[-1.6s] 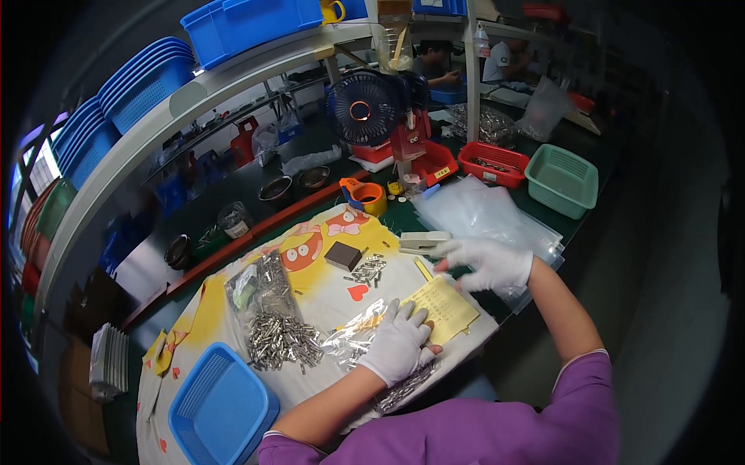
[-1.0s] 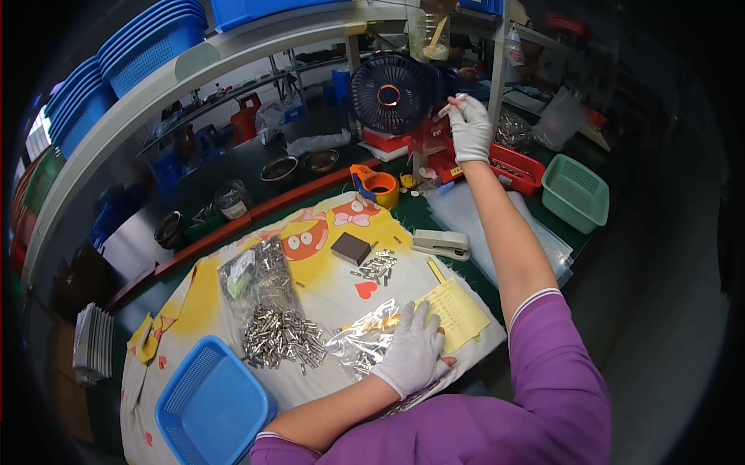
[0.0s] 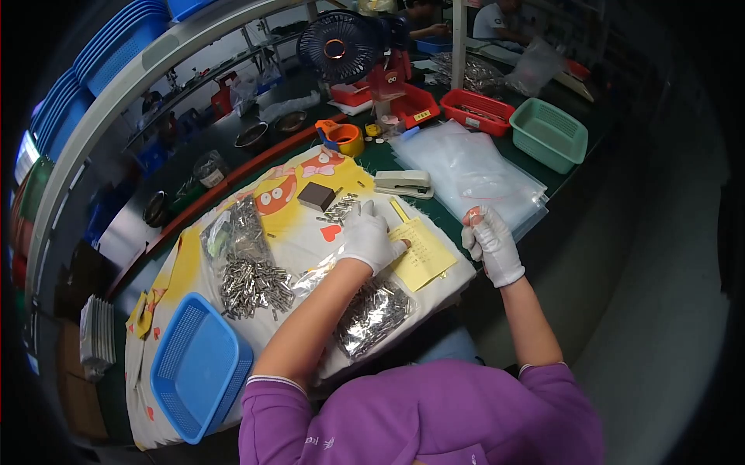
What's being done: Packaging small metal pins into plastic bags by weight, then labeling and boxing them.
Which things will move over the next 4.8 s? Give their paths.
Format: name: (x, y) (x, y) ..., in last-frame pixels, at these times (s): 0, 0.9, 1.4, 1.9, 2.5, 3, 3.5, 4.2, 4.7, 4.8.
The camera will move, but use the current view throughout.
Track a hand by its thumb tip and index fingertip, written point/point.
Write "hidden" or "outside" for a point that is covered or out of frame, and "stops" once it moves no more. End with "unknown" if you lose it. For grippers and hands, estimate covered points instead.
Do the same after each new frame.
pink and white pen: (475, 219) (469, 251) (440, 213) (435, 216) (433, 228) (433, 231) (431, 231) (444, 221) (451, 199) (444, 206)
yellow paper sheet: (421, 253) (410, 251) (399, 241) stops
thin yellow stick: (400, 212) (428, 225) (400, 207) stops
left hand: (400, 241)/(379, 230) (384, 264)/(385, 248) (439, 294)/(421, 264) (430, 297)/(414, 276) (435, 297)/(419, 267) stops
right hand: (472, 214)/(466, 224) (467, 256)/(469, 251) (467, 178)/(440, 198) (412, 213)/(412, 213) (401, 237)/(413, 234) (403, 239)/(413, 235) (399, 239)/(411, 236) (416, 224)/(428, 224) (419, 196)/(417, 195) (410, 207)/(411, 205)

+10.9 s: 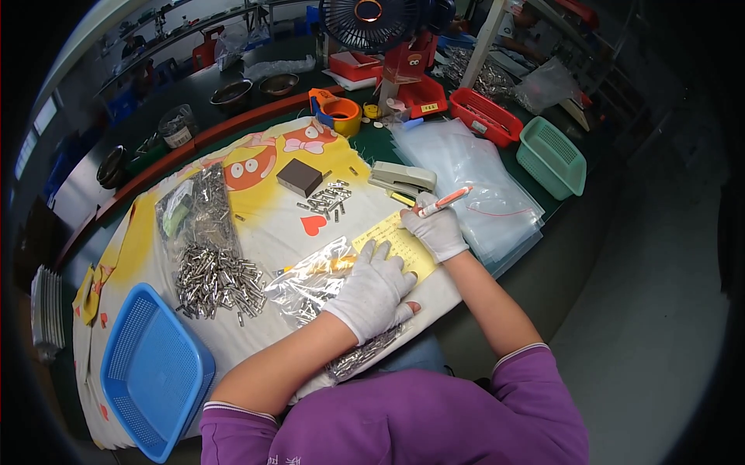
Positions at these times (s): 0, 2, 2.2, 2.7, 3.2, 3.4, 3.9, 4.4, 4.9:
pink and white pen: (440, 203) (442, 202) (444, 202) (443, 202) (457, 200) (437, 220) (422, 239) (462, 54) (429, 39)
left hand: (416, 305)/(403, 281) (415, 306)/(402, 283) (415, 307)/(404, 281) (418, 315)/(404, 279) (418, 312)/(403, 276) (414, 310)/(399, 275) (313, 380)/(294, 347) (268, 387)/(261, 384) (273, 385)/(263, 383)
right hand: (402, 213)/(415, 217) (408, 207)/(418, 208) (411, 206)/(420, 206) (410, 206)/(421, 208) (415, 196)/(424, 200) (434, 186)/(434, 179) (420, 223)/(427, 228) (437, 46)/(430, 47) (420, 34)/(435, 42)

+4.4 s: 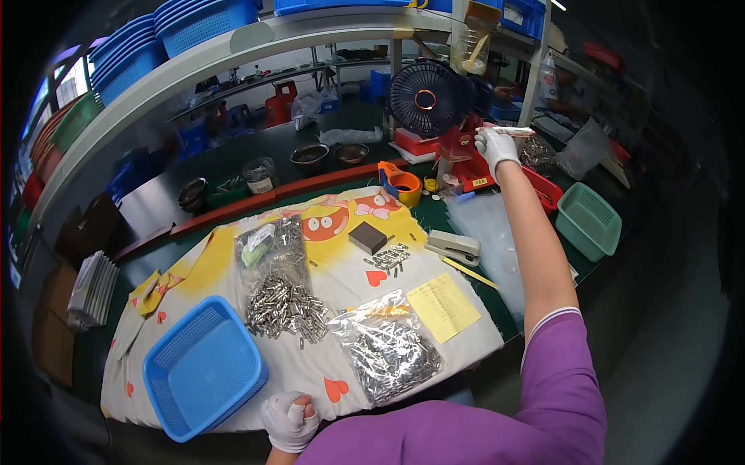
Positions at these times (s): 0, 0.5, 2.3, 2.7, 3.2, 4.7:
pink and white pen: (505, 131) (478, 117) hidden hidden hidden hidden
clear zip bag of metal pins: (387, 350) (387, 350) (381, 360) (320, 448) outside hidden
left hand: (311, 403)/(306, 400) (315, 403)/(308, 399) (313, 395)/(308, 395) (319, 402)/(312, 401) outside/(246, 428) unknown
right hand: (484, 124)/(479, 125) (470, 113)/(484, 120) (393, 307)/(394, 297) (389, 359)/(386, 353) outside unknown

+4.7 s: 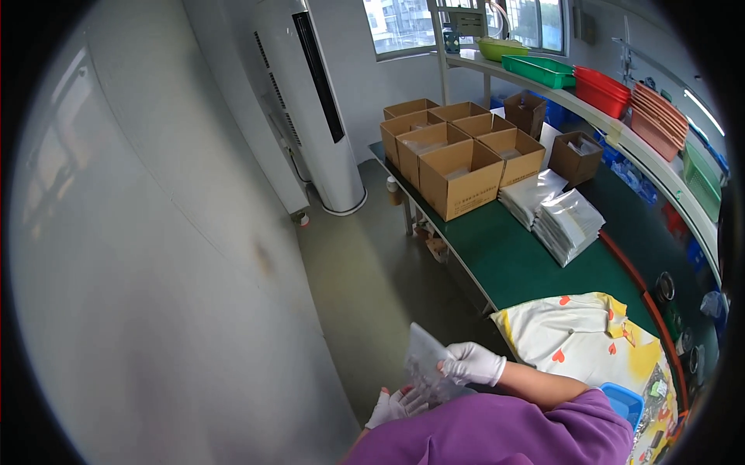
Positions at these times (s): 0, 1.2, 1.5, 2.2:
clear zip bag of metal pins: (431, 369) (407, 121) (400, 133) (404, 146)
left hand: (382, 386)/(409, 388) (301, 269)/(303, 275) (305, 255)/(305, 260) (332, 222)/(330, 227)
right hand: (439, 364)/(446, 374) (413, 106)/(411, 108) (405, 120)/(404, 123) (402, 145)/(409, 153)

